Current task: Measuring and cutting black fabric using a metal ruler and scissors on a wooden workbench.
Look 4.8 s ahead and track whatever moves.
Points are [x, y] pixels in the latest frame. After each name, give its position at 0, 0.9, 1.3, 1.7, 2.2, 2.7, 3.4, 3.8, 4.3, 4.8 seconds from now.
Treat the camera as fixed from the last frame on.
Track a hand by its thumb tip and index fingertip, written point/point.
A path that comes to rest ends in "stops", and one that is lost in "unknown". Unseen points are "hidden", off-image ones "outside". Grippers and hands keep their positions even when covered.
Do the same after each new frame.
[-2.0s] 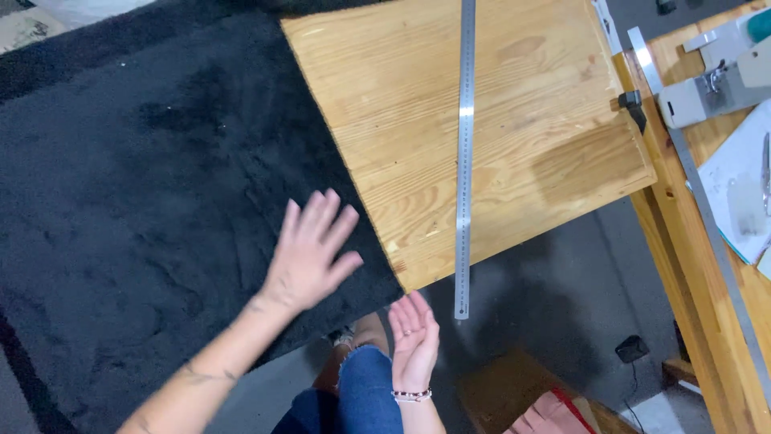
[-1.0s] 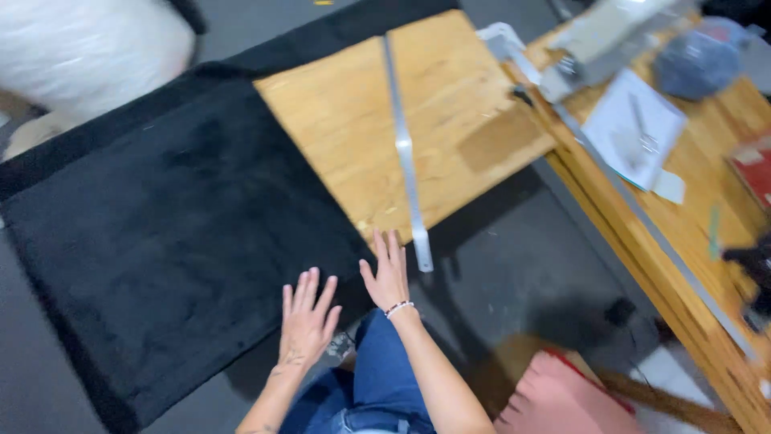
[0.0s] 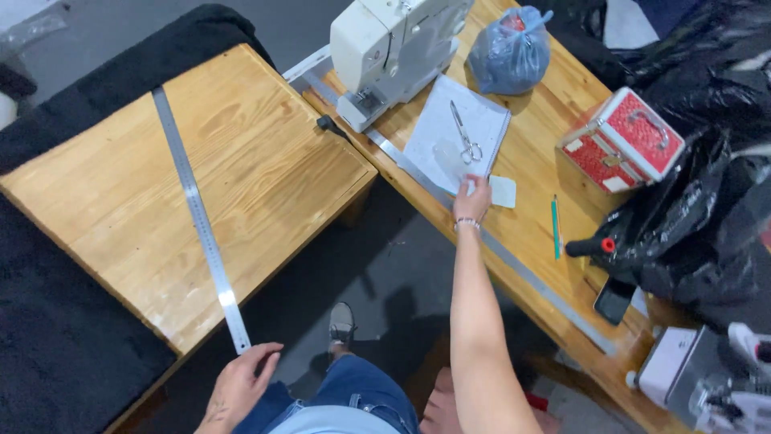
steel ruler: [199, 217] [211, 221] [208, 223] [79, 305] outside outside outside outside outside outside
silver scissors: [464, 135] [423, 181] [253, 242] [156, 284] [113, 312] [126, 324] [156, 319] [164, 331] [161, 331] [159, 326]
left hand: [276, 358]/[282, 350] [259, 317]/[256, 310] [304, 321]/[287, 321] [48, 390]/[92, 341] outside outside outside outside outside outside
right hand: [467, 181]/[467, 175] [392, 194]/[408, 194] [226, 269]/[247, 257] [174, 306]/[185, 294] [144, 326]/[155, 301] [155, 331]/[161, 311] [188, 326]/[175, 298] [192, 342]/[188, 310] stops

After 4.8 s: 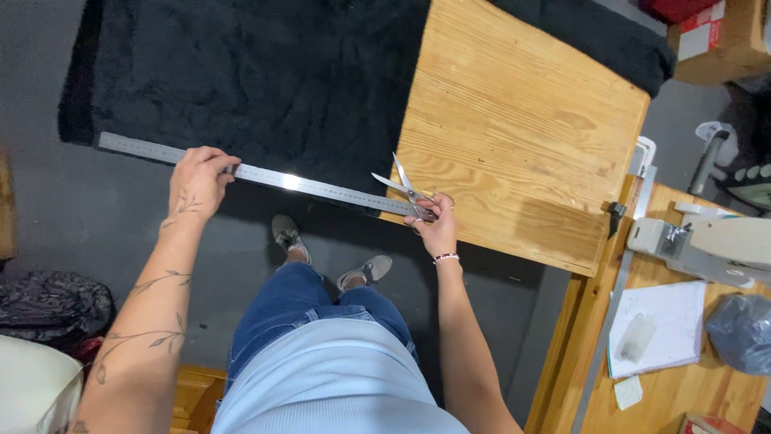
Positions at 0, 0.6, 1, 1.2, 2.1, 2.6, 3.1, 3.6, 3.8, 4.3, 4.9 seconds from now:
steel ruler: [271, 178] [281, 180] [274, 178] [276, 177] [128, 110] stops
silver scissors: [411, 193] [411, 192] [410, 192] [410, 190] [383, 84] outside outside outside outside outside [386, 89]
black plush fabric: [253, 78] [253, 78] [253, 78] [253, 78] [262, 40] [238, 38] [234, 26] [231, 21] [230, 21] [240, 29] [261, 37]
left hand: [231, 178]/[235, 163] [230, 180]/[237, 164] [212, 186]/[190, 174] [208, 179]/[187, 173] [83, 131]/[93, 140] [77, 126]/[90, 152] [66, 126]/[72, 139] [65, 131]/[71, 143] [62, 128]/[65, 136] [78, 137]/[84, 147] [99, 143]/[108, 148]
right hand: [401, 219]/[429, 203] [401, 218]/[427, 202] [402, 219]/[426, 203] [406, 214]/[430, 200] [357, 103]/[354, 104] outside outside outside outside outside [361, 102]/[366, 117]

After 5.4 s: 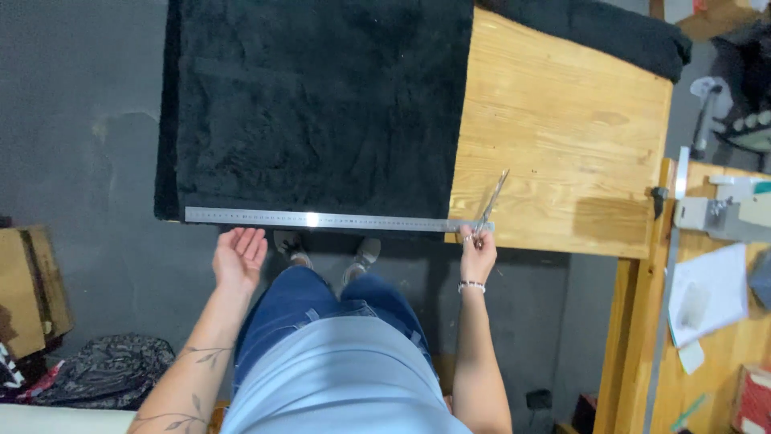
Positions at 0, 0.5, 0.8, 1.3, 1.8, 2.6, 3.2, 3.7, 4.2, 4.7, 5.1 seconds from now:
steel ruler: [340, 221] [356, 221] [355, 220] [356, 221] [355, 224] [340, 224] [344, 225] [343, 225] [342, 225] [347, 223] [333, 221]
silver scissors: [490, 205] [490, 210] [499, 211] [510, 217] [510, 223] [507, 223] [508, 233] [502, 227] [501, 224] [532, 236] [515, 213]
black plush fabric: [319, 102] [319, 102] [335, 106] [335, 103] [335, 109] [325, 124] stops
left hand: [234, 229]/[241, 229] [178, 231]/[183, 231] [172, 205]/[174, 214] [167, 219]/[169, 223] [166, 220]/[167, 225] [278, 234]/[283, 247] [314, 231]/[314, 225] [312, 228]/[314, 220] [311, 226]/[314, 220] [301, 230]/[305, 227] [247, 242]/[237, 236]
right hand: [465, 229]/[474, 243] [466, 226]/[473, 236] [472, 224]/[481, 237] [480, 222]/[488, 228] [482, 229]/[490, 234] [474, 229]/[481, 241] [478, 235]/[484, 246] [477, 237]/[479, 246] [476, 236]/[482, 246] [506, 228]/[504, 241] [478, 212]/[494, 204]

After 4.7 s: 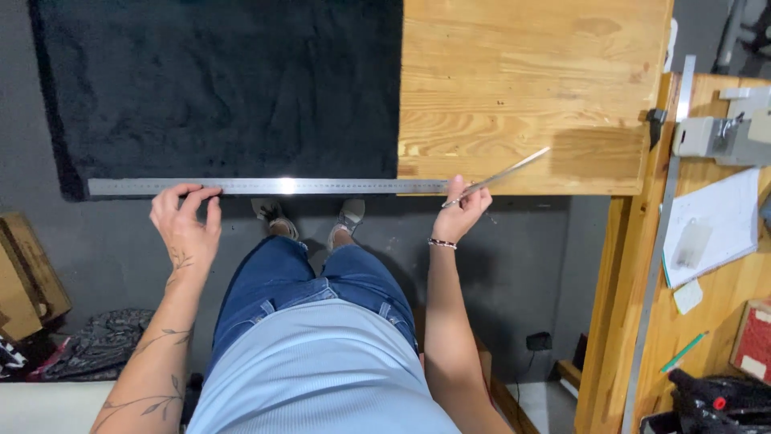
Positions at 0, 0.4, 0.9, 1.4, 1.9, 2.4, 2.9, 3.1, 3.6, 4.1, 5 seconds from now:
silver scissors: [488, 182] [459, 157] [224, 165] [146, 232] [124, 254] [121, 247] [115, 228] [115, 229] [122, 229] [116, 221] [117, 221]
black plush fabric: [229, 75] [229, 75] [229, 75] [216, 40] [204, 42] [215, 47] [225, 50] [224, 53] [219, 57] [228, 54] [236, 54]
left hand: [216, 198]/[217, 195] [154, 218]/[137, 212] [84, 202]/[81, 196] [95, 191]/[100, 186] [71, 208]/[89, 210] [83, 199]/[91, 203] [89, 201]/[100, 203] [88, 201]/[100, 203] [83, 200]/[92, 207] [90, 196]/[98, 203] [97, 196]/[102, 201]
right hand: [457, 175]/[457, 190] [417, 159]/[434, 148] [196, 198]/[210, 207] [121, 259]/[144, 267] [106, 282]/[124, 297] [98, 275]/[122, 288] [92, 250]/[115, 265] [89, 252]/[112, 269] [96, 249]/[124, 266] [88, 241]/[117, 258] [91, 242]/[121, 258]

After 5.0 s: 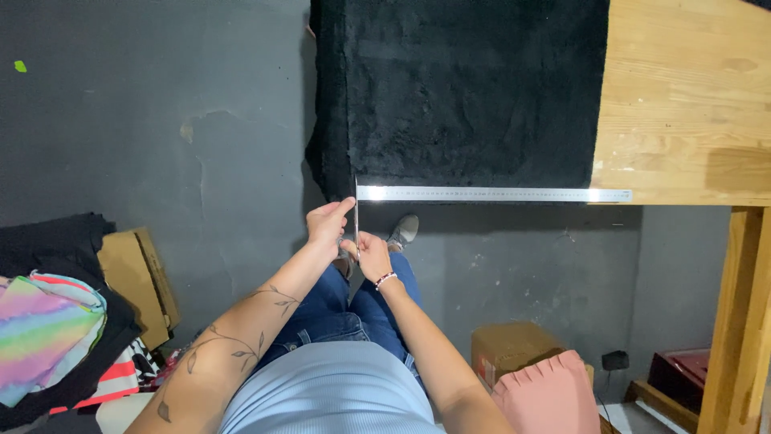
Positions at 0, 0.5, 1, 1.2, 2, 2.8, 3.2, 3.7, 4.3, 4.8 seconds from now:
steel ruler: [494, 194] [494, 194] [494, 194] [494, 194] [494, 194] [494, 194] [496, 193] [490, 196] [490, 163] [483, 156]
silver scissors: [357, 222] [356, 213] [355, 210] [356, 205] [356, 208] [520, 202] [638, 188] [658, 202] [649, 178] [648, 178]
black plush fabric: [470, 82] [472, 84] [470, 80] [470, 79] [470, 80] [471, 63] stops
left hand: [355, 198]/[341, 205] [355, 198]/[340, 203] [354, 198]/[341, 205] [353, 198]/[342, 205] [352, 198]/[344, 207] [382, 211]/[378, 207] [404, 203]/[411, 188] [407, 209]/[412, 193] [412, 169]/[417, 155] [419, 157]/[414, 142]
right hand: [337, 240]/[355, 254] [336, 232]/[355, 248] [337, 230]/[353, 244] [337, 224]/[351, 237] [337, 228]/[352, 243] [488, 213]/[492, 235] [609, 196]/[618, 211] [616, 190]/[629, 207] [620, 169]/[623, 174] [617, 170]/[622, 175]

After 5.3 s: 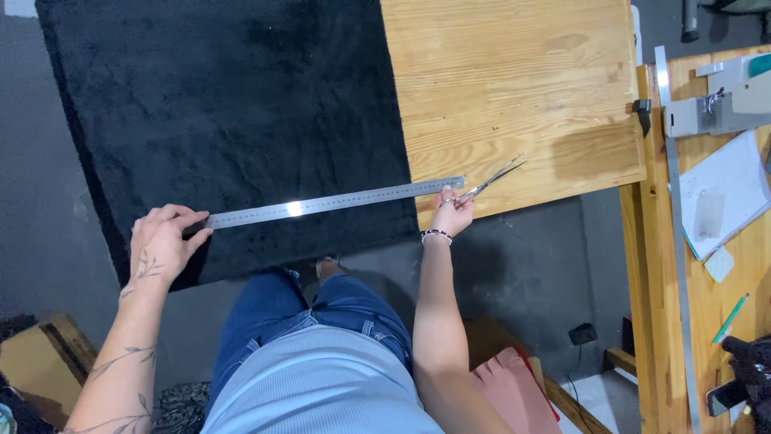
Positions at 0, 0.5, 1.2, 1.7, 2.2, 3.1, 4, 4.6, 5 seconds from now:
silver scissors: [479, 189] [479, 188] [454, 185] [176, 247] [158, 324] [149, 297] [146, 293] [143, 293] [147, 279]
black plush fabric: [241, 123] [241, 123] [241, 123] [231, 125] [223, 133] [227, 136] [232, 133] stops
left hand: [207, 232]/[206, 215] [210, 229]/[208, 214] [148, 277]/[124, 257] [132, 294]/[136, 274] [123, 295]/[126, 288] [132, 298]/[133, 295] [136, 298]/[137, 291] stops
right hand: [448, 188]/[456, 198] [447, 185]/[458, 202] [424, 165]/[412, 174] [160, 288]/[175, 291] [141, 353]/[169, 365] [128, 315]/[152, 329] [122, 309]/[150, 324] [116, 308]/[147, 325] [124, 291]/[150, 312]

